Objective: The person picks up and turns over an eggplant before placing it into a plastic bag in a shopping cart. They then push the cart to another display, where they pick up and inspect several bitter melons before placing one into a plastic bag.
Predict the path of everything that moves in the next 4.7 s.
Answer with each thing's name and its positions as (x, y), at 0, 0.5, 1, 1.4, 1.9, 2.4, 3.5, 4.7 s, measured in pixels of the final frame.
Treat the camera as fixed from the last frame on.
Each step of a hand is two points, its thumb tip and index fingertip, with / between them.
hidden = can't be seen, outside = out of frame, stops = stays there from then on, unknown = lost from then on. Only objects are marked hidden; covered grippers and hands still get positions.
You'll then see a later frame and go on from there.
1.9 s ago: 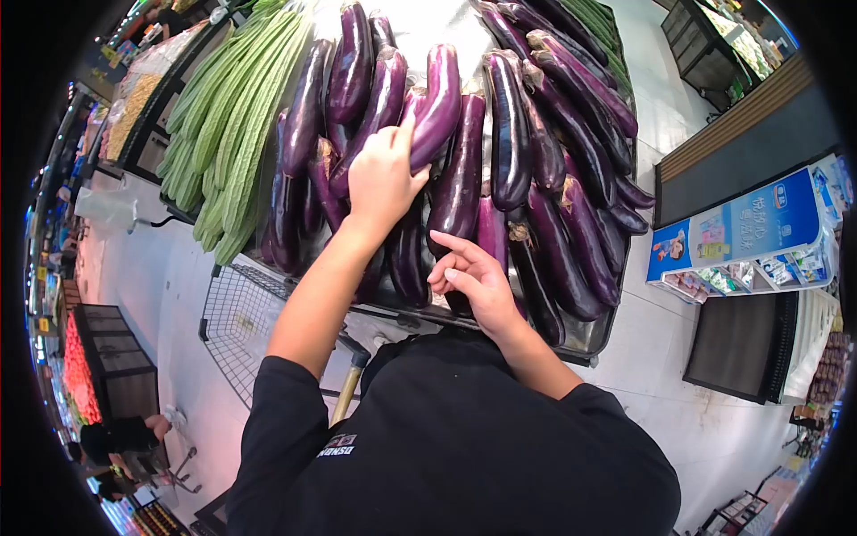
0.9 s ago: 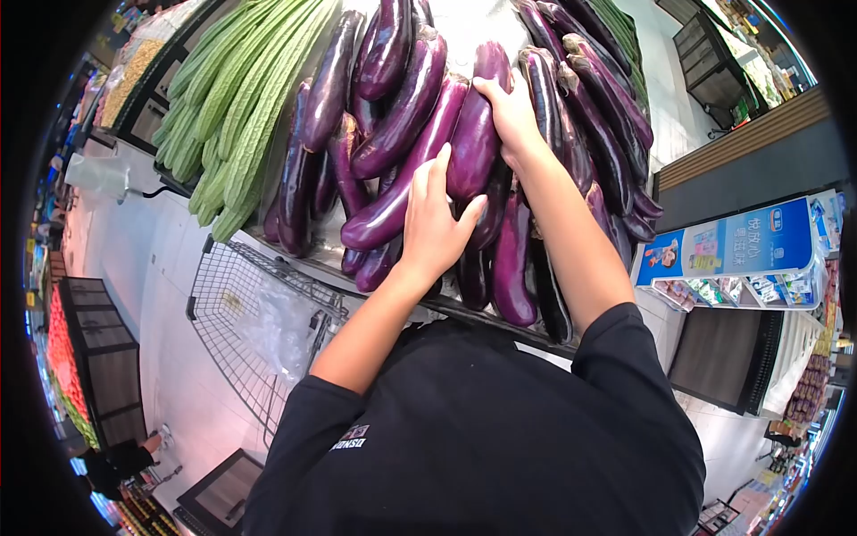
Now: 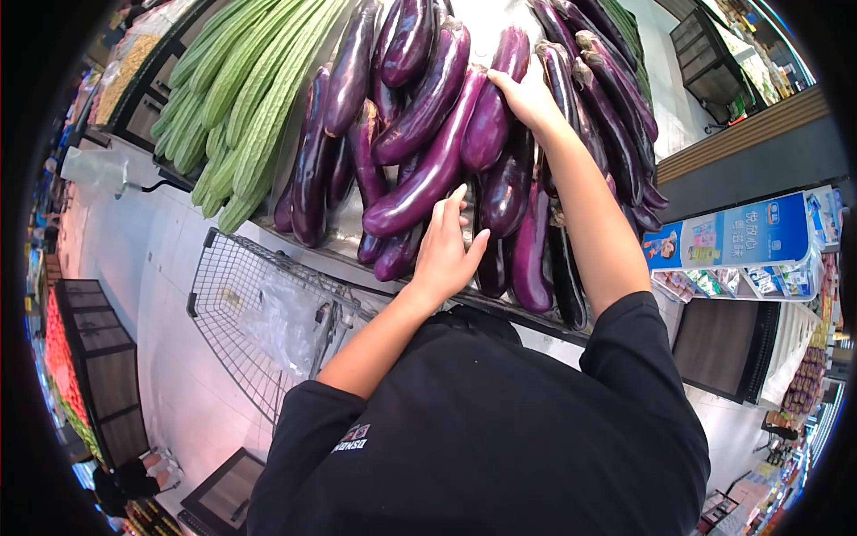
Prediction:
bright purple eggplant: (494, 102) (526, 99) stops
plump curved purple eggplant: (428, 96) (428, 96) (458, 75) (460, 69) (472, 78) (473, 72) (490, 91) (490, 91)
dark eggplant with green cap: (408, 35) (408, 35) (408, 35) (408, 35) (408, 35) (408, 35) (433, 6) (597, 239)
left hand: (483, 235)/(462, 187) (465, 134)/(435, 101) (486, 105)/(449, 81) (486, 56)/(487, 67) (508, 72)/(483, 74) (502, 77)/(473, 74) (475, 48)/(434, 6) (607, 293)/(619, 231)
right hand: (489, 73)/(527, 56) (538, 153)/(568, 107) (594, 229)/(591, 213) (607, 217)/(605, 201) (596, 225)/(593, 210) (591, 215)/(596, 187) (602, 245)/(609, 215) (654, 242)/(616, 208)

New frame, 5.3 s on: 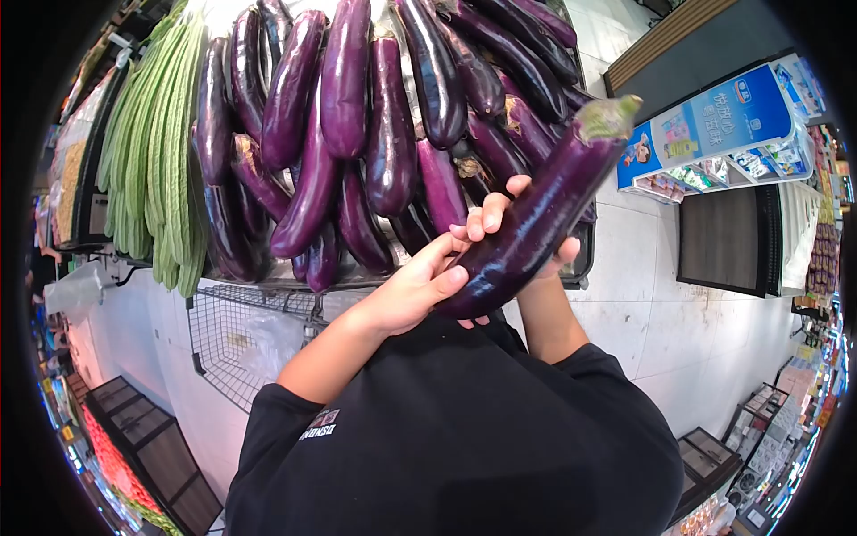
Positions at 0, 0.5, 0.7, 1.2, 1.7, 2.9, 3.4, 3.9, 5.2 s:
dark eggplant with green cap: (538, 217) (527, 232) (460, 272) (417, 372) (500, 383) (469, 311) (315, 270) (237, 209) (207, 117)
wire shopping cart: (254, 342) (254, 342) (254, 342) (254, 342) (254, 342) (271, 383) (210, 350) stops
left hand: (466, 264)/(483, 255) (493, 288)/(472, 240) (431, 321)/(438, 268) (435, 380)/(406, 333) (392, 357)/(357, 347) (358, 403)/(334, 401) (341, 360)/(340, 298) (298, 304)/(292, 238) (211, 148)/(234, 136)
right hand: (581, 250)/(511, 173) (563, 204)/(527, 176) (511, 215)/(463, 189) (426, 347)/(401, 289) (508, 348)/(479, 314) (482, 286)/(420, 262) (339, 307)/(322, 229) (257, 267)/(268, 188) (264, 225)/(265, 170)

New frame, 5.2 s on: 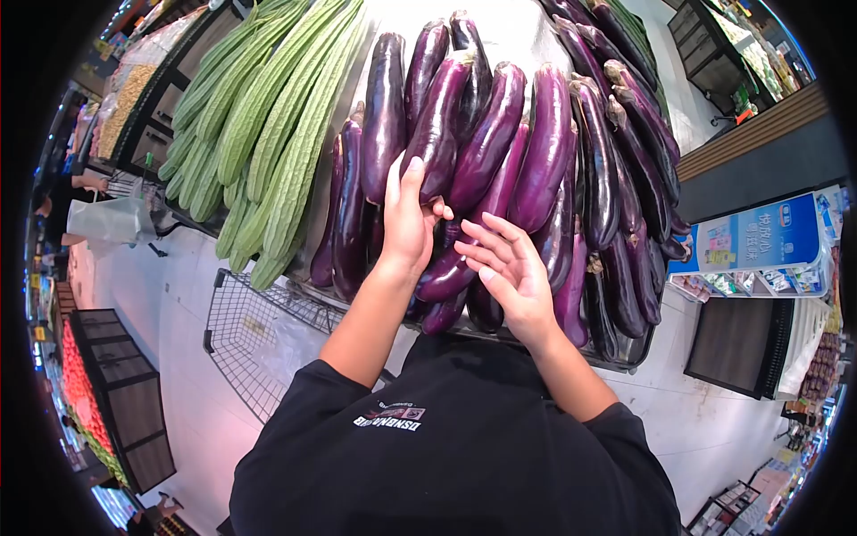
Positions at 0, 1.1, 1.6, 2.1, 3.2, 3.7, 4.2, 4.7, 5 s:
long dark eggplant with brown cap: (383, 118) (383, 118) (382, 118) (359, 115) (403, 187) (558, 229) (574, 264) (578, 258) (586, 258)
left hand: (415, 159)/(429, 154) (389, 238)/(368, 214) (394, 191)/(371, 143) (373, 164)/(329, 138) (285, 305)/(335, 252) (517, 337)/(492, 254) (543, 301)/(579, 305) (572, 323)/(563, 291) (569, 338)/(555, 283)
right hand: (481, 271)/(486, 216) (489, 305)/(482, 279) (488, 309)/(482, 284) (487, 306)/(480, 283) (423, 259)/(409, 189) (578, 239)/(546, 209) (618, 252)/(580, 227) (619, 257)/(591, 229) (620, 257)/(576, 222)

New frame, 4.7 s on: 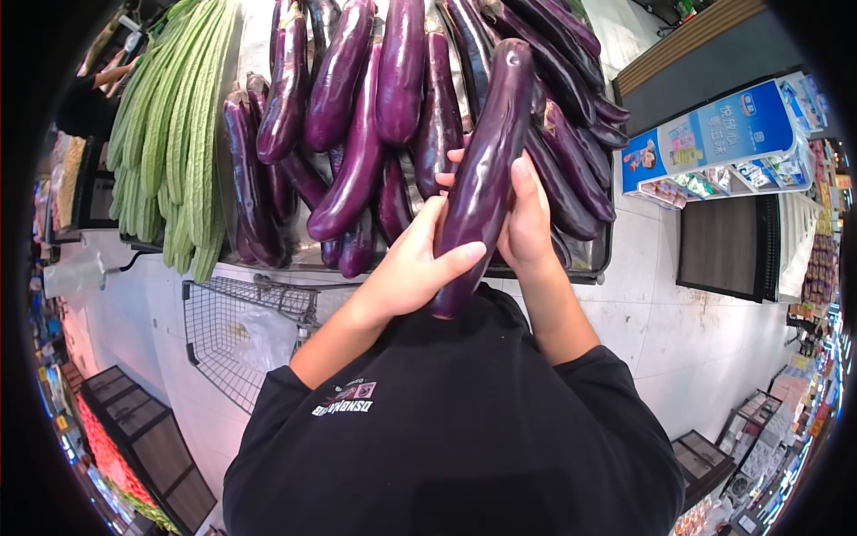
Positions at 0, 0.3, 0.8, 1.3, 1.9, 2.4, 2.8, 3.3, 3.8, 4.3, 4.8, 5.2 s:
long dark eggplant with brown cap: (485, 177) (496, 175) (515, 173) (511, 206) (475, 176) (446, 179) (440, 179) (432, 173) (397, 165) (376, 223) (408, 263) (443, 308)
left hand: (478, 251)/(476, 218) (484, 271)/(459, 211) (490, 277)/(470, 206) (470, 288)/(449, 212) (439, 261)/(410, 194) (416, 266)/(382, 208) (413, 268)/(375, 208) (407, 266)/(366, 206) (390, 276)/(352, 209) (384, 319)/(371, 259) (444, 349)/(396, 303) (447, 373)/(460, 326)
right hand: (520, 159)/(487, 139) (530, 162)/(471, 138) (567, 168)/(509, 114) (566, 197)/(525, 152) (525, 167)/(492, 125) (485, 168)/(462, 120) (476, 169)/(455, 120) (462, 167)/(439, 118) (424, 185)/(409, 121) (418, 218)/(367, 179) (417, 303)/(379, 242) (466, 263)/(413, 251)

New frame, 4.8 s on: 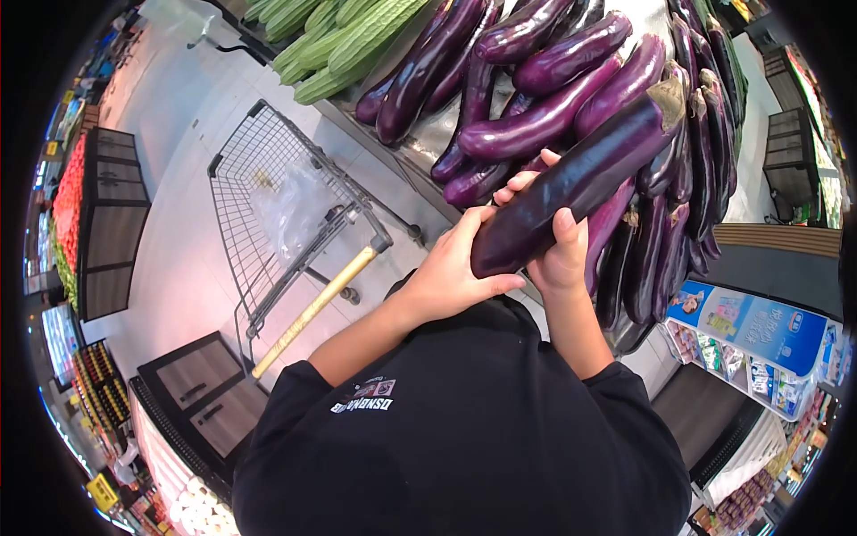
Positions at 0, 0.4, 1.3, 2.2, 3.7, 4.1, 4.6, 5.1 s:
long dark eggplant with brown cap: (578, 181) (556, 239) (570, 265) (625, 298) (620, 266) (619, 289) (638, 262) (587, 191)
left hand: (522, 283)/(502, 215) (520, 303)/(535, 278) (513, 279)/(562, 292) (578, 403)/(604, 269) (575, 285)/(593, 288) (585, 302)/(603, 313) (589, 348)/(588, 287) (550, 303)/(553, 241)
right hand: (570, 214)/(546, 153) (594, 226)/(550, 187) (625, 243)/(583, 206) (685, 255)/(658, 228) (645, 255)/(625, 233) (647, 265)/(629, 251) (630, 278)/(625, 239) (626, 259)/(609, 212)

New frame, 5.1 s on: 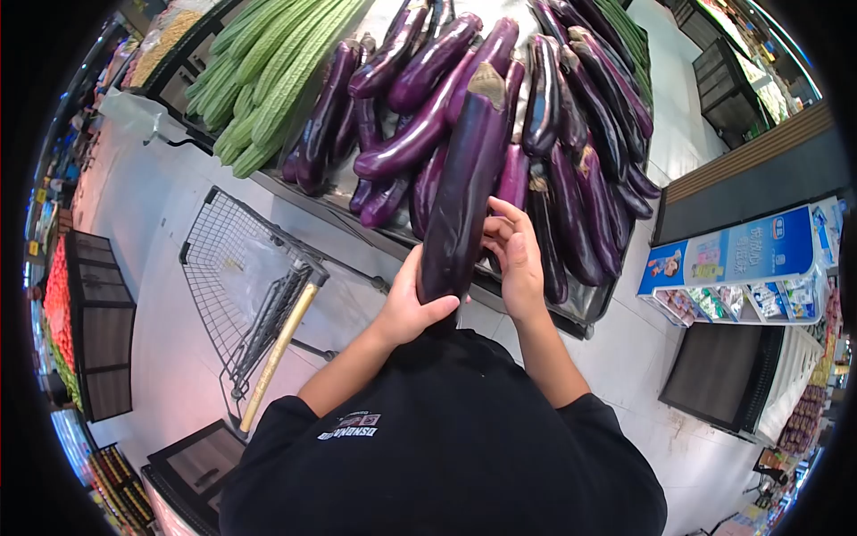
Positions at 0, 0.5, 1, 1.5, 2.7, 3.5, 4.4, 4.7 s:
long dark eggplant with brown cap: (463, 188) (324, 103) (385, 123) (388, 223) (306, 298) (300, 305) (253, 301) (306, 292)
clear plastic bag: (261, 284) (261, 284) (261, 284) (261, 284) (268, 299) (269, 296) (255, 266) (245, 255)
left hand: (457, 301)/(452, 246) (333, 168)/(325, 143) (293, 197)/(396, 197) (364, 321)/(371, 262) (264, 304)/(264, 302) (305, 286)/(298, 285) (224, 285)/(237, 275) (221, 293)/(240, 272)
right hand: (517, 233)/(495, 200) (473, 195)/(463, 175) (398, 107)/(375, 102) (374, 233)/(355, 209) (297, 287)/(318, 265) (289, 302)/(315, 276) (227, 323)/(234, 272) (256, 307)/(267, 262)

